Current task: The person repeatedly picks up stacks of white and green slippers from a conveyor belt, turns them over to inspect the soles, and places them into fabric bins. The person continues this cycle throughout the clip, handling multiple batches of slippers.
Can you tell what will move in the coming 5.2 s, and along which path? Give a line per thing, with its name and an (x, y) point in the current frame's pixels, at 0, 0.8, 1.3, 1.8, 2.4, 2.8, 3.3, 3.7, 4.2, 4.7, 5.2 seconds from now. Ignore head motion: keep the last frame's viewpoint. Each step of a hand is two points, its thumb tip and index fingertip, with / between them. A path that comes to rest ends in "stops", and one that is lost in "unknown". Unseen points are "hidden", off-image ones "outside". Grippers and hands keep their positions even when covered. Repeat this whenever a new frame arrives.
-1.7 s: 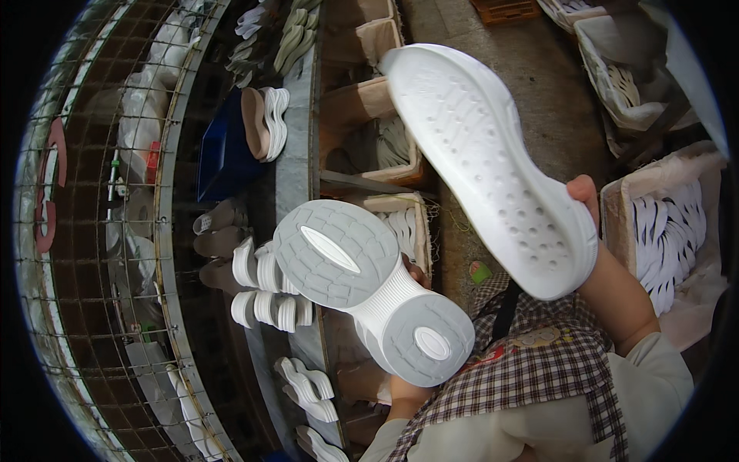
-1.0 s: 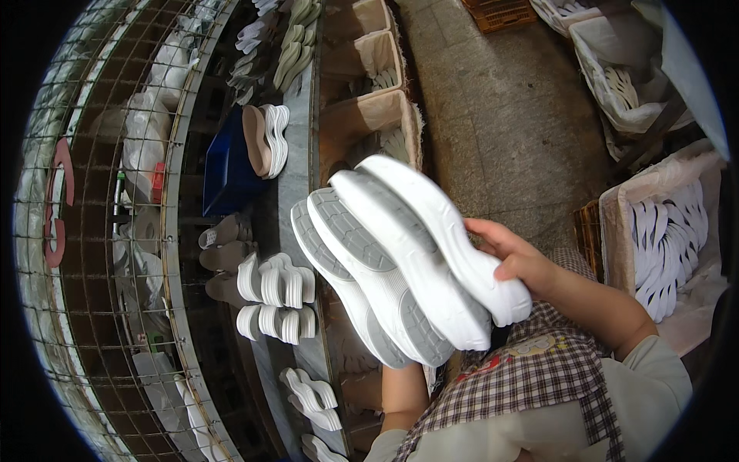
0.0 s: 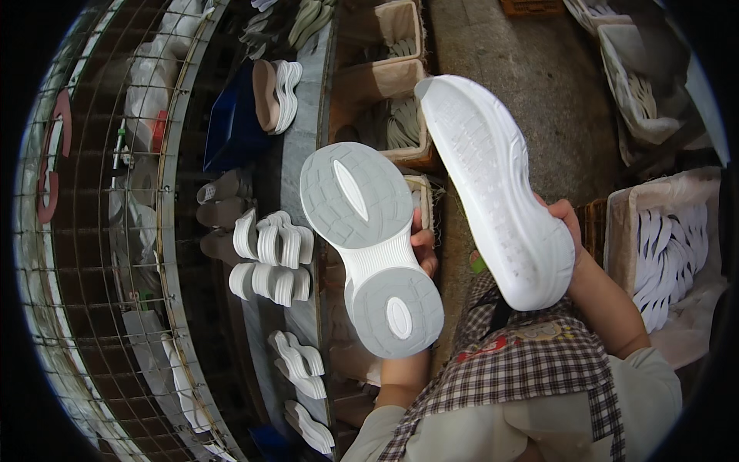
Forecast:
stack of white soles with grey treads: (439, 222) (444, 220) (413, 243) (427, 257) (414, 256) (448, 270) (414, 264) (399, 243) (411, 249) (400, 245) (400, 245)
single white shoe sole: (240, 281) (240, 281) (240, 281) (240, 281) (318, 284) (421, 285) (414, 267) hidden hidden hidden hidden
left hand: (364, 255)/(398, 209) (329, 274)/(373, 226) (338, 276)/(364, 240) (323, 284)/(287, 268) (351, 350)/(319, 344) (397, 288)/(399, 277) (397, 258)/(392, 252) (390, 247)/(375, 240) (399, 247)/(391, 242) (414, 242)/(401, 231) (262, 163)/(264, 171)
right hand: (548, 209)/(504, 188) (516, 218)/(472, 206) (485, 232)/(448, 219) (431, 264)/(424, 244) (424, 261)/(421, 236) (450, 271)/(439, 257) (411, 268)/(431, 244) (406, 260)/(408, 251) (425, 307)/(424, 303) (466, 280)/(464, 276) (506, 233)/(504, 229)

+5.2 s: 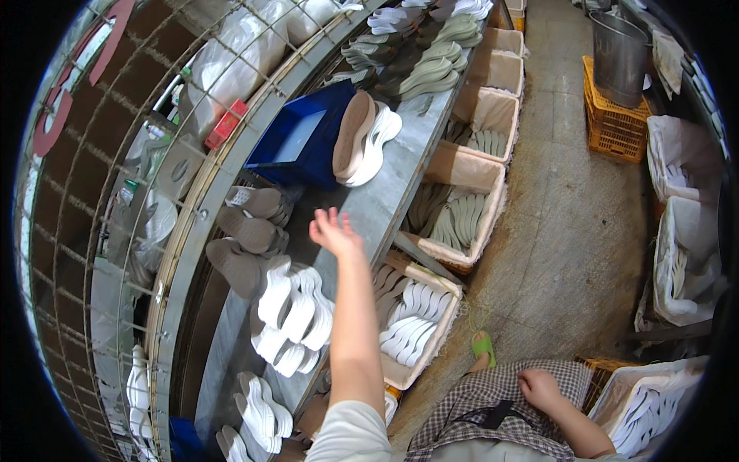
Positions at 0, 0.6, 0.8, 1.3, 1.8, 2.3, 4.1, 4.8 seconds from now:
stack of white soles with grey treads: (256, 203) (272, 209) (280, 210) (364, 266) (461, 364) (456, 386) (445, 412) (431, 410)
left hand: (320, 213)/(315, 219) (277, 202)/(285, 204) (308, 209)/(294, 208) (381, 328)/(397, 320) (447, 406)/(436, 377) (426, 369)/(446, 361) (422, 389)/(437, 370) (408, 373)/(425, 355)
right hand: (522, 383)/(521, 378) (524, 329)/(523, 326) (518, 314)/(518, 309) (451, 291)/(447, 287) (493, 350)/(468, 346) (482, 382)/(462, 374) (494, 406)/(502, 382) (481, 426)/(500, 378)

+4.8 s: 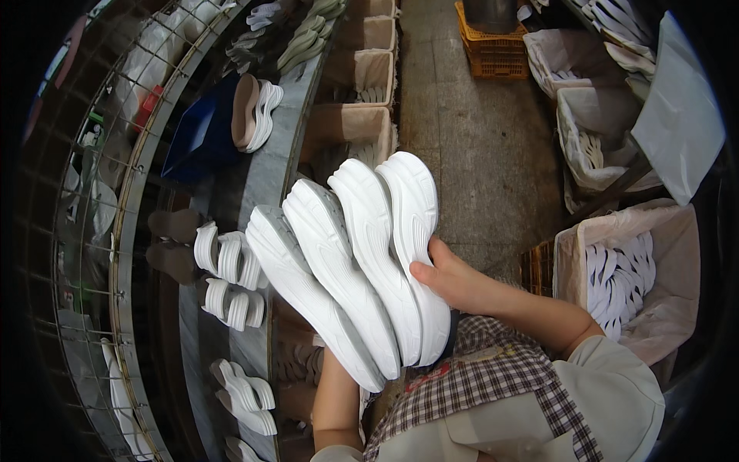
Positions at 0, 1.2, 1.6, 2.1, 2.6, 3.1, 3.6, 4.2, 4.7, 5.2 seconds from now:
stack of white soles with grey treads: (356, 271) (361, 261) (390, 286) (391, 283) (377, 293) (373, 283) (369, 294) (389, 281) (389, 288) (380, 290)
left hand: (335, 270)/(348, 255) (331, 286)/(341, 271) (355, 299)/(365, 278) (337, 305)/(357, 288) (338, 297)/(355, 278) (336, 311)/(352, 287) (328, 306)/(346, 278) (319, 292)/(334, 260) (335, 277)/(349, 262) (339, 280)/(345, 272)
right hand: (407, 265)/(413, 233) (414, 296)/(412, 244) (414, 248)/(403, 207) (454, 261)/(426, 246) (434, 289)/(416, 257) (463, 242)/(419, 221) (463, 256)/(420, 239) (456, 257)/(420, 248) (444, 265)/(409, 249) (430, 269)/(403, 246)

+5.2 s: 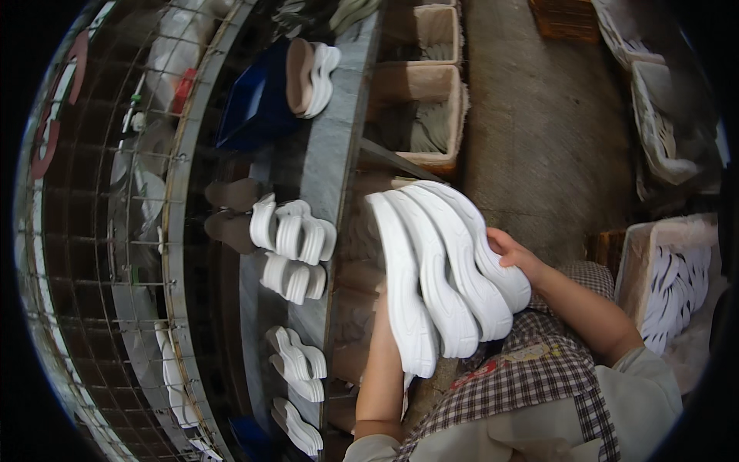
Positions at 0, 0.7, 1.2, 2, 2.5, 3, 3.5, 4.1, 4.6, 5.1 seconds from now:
stack of white soles with grey treads: (445, 275) (459, 260) (480, 273) (440, 298) (421, 221) (420, 220) (425, 221) (415, 217) stops
stack of white soles with grey treads: (230, 230) (230, 230) (230, 230) (230, 230) (230, 230) (230, 230) (230, 230) (230, 230) (230, 230) (247, 239)
single white shoe sole: (263, 222) (244, 225) (451, 288) hidden hidden hidden hidden hidden hidden hidden
left hand: (402, 264)/(409, 253) (257, 238)/(243, 234) (465, 360)/(448, 312) (415, 336)/(403, 323) (407, 246)/(398, 234) (397, 223)/(377, 216) (404, 224)/(390, 212) (432, 226)/(415, 209) (252, 312)/(251, 292) (240, 250)/(250, 241)
right hand: (499, 263)/(473, 230) (480, 247)/(465, 229) (490, 246)/(471, 241) (523, 238)/(524, 240) (552, 302)/(554, 306) (535, 301)/(535, 304) (534, 300)/(534, 302) (541, 295)/(541, 295) (567, 279)/(571, 277) (512, 299)/(522, 293)

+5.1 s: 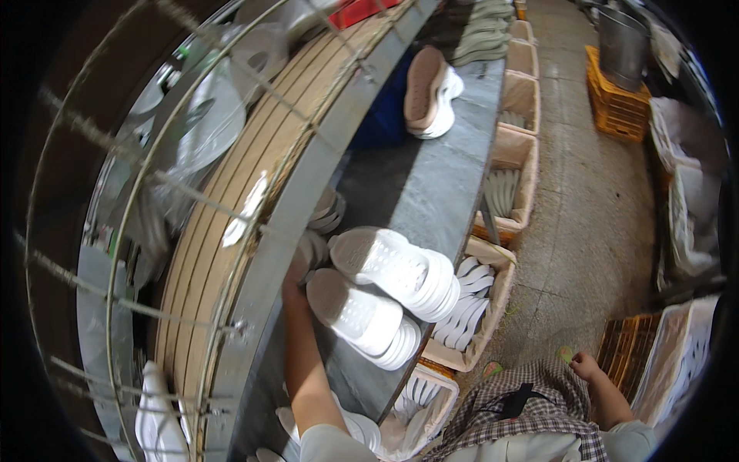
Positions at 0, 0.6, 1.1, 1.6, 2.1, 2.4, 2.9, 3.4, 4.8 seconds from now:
stack of white soles with grey treads: (307, 254) (280, 276) (354, 459) (547, 371) (587, 344) (582, 352) (583, 348) (586, 350) (609, 302)
left hand: (288, 265)/(299, 257) (259, 294)/(269, 287) outside (531, 451)/(496, 422) (577, 327)/(569, 326) (573, 330)/(576, 334) (577, 330)/(584, 329) (576, 329)/(583, 329) (581, 331)/(572, 304)
right hand: (571, 366)/(576, 361) (560, 362)/(563, 355) (487, 420)/(465, 401) (595, 374)/(562, 333) (624, 319)/(592, 330) (617, 325)/(589, 344) (618, 322)/(589, 346) (620, 322)/(592, 344) (659, 338)/(639, 298)

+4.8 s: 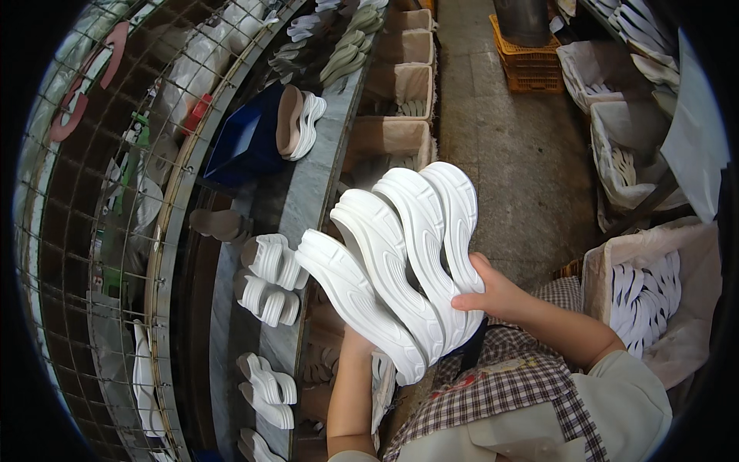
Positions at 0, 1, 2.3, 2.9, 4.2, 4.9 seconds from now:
stack of white soles with grey treads: (395, 268) (391, 263) (410, 300) (406, 296) (429, 288) (420, 298)
left hand: (379, 295)/(377, 272) (368, 294)/(370, 277) (380, 297)/(390, 286) (381, 295)/(403, 283) (343, 301)/(375, 292) (394, 306)/(378, 278)
right hand: (452, 302)/(452, 260) (456, 306)/(447, 243) (469, 294)/(455, 275) (473, 267)/(437, 246) (493, 275)/(454, 266) (462, 287)/(437, 277)

